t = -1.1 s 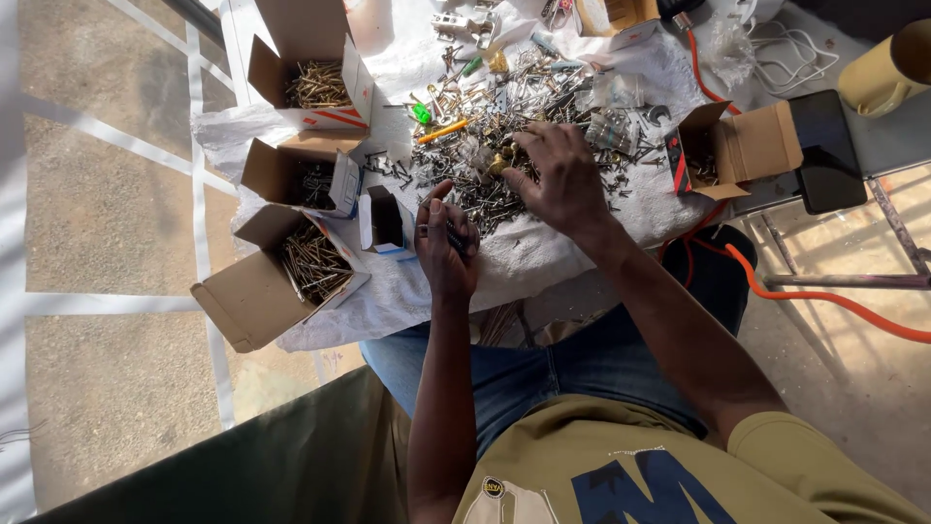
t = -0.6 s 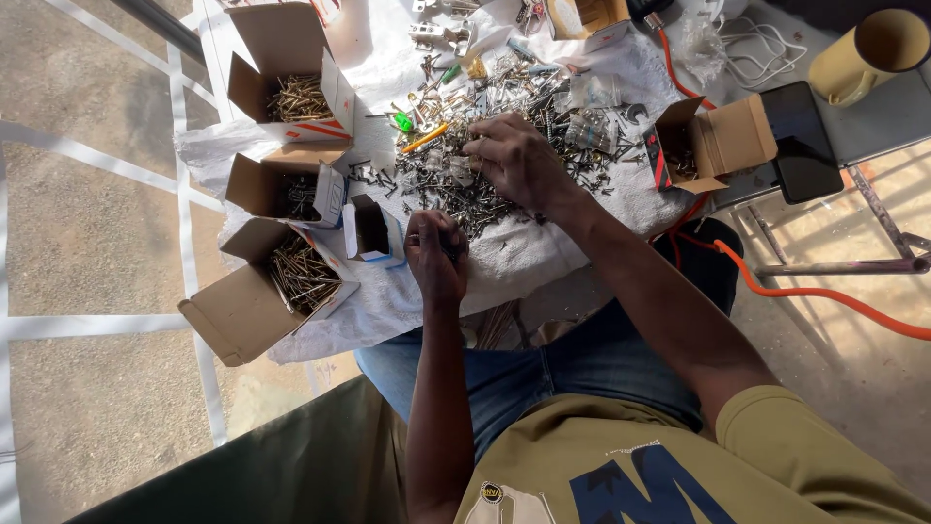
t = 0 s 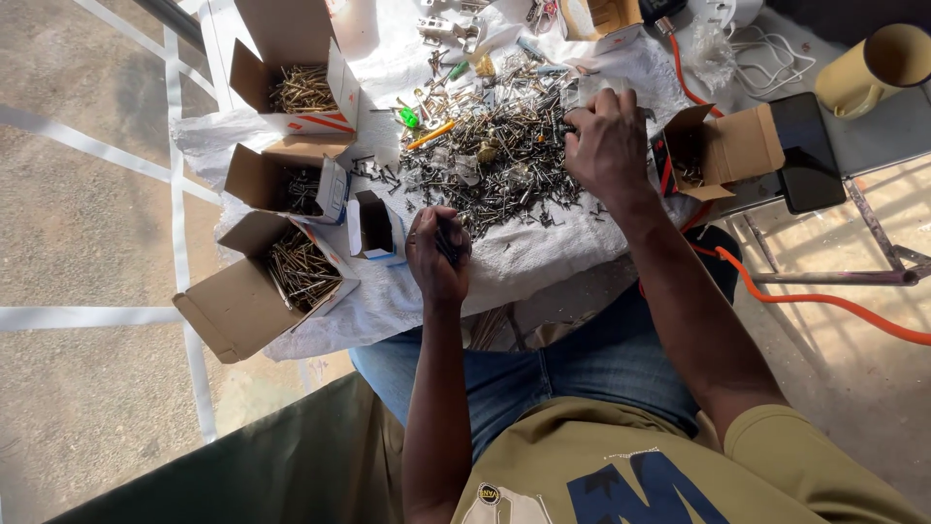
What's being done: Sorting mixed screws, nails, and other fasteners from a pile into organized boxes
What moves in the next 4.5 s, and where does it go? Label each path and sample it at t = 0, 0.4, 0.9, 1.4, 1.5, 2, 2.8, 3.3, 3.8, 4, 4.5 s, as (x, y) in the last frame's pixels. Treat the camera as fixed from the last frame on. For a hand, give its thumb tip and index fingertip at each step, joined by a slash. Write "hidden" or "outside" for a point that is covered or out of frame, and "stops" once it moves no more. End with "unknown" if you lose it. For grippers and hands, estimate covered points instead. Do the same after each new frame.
handful of dark metal screws: (449, 242) (448, 244) (449, 245) (448, 247) (448, 244) (450, 246) (557, 275) (632, 347) outside outside outside
left hand: (431, 212)/(452, 219) (434, 212)/(450, 227) (434, 212)/(449, 227) (427, 210)/(446, 227) (427, 209)/(445, 228) (409, 209)/(442, 228) (598, 265)/(576, 257) (529, 240)/(538, 229) (506, 226)/(516, 227) (509, 223)/(520, 228) (519, 219)/(520, 229)
right hand: (570, 136)/(571, 118) (562, 126)/(569, 119) (589, 112)/(588, 101) (529, 141)/(536, 136) (533, 126)/(541, 123) (528, 174)/(520, 187) (543, 252)/(530, 267) (635, 308)/(614, 320) outside outside outside

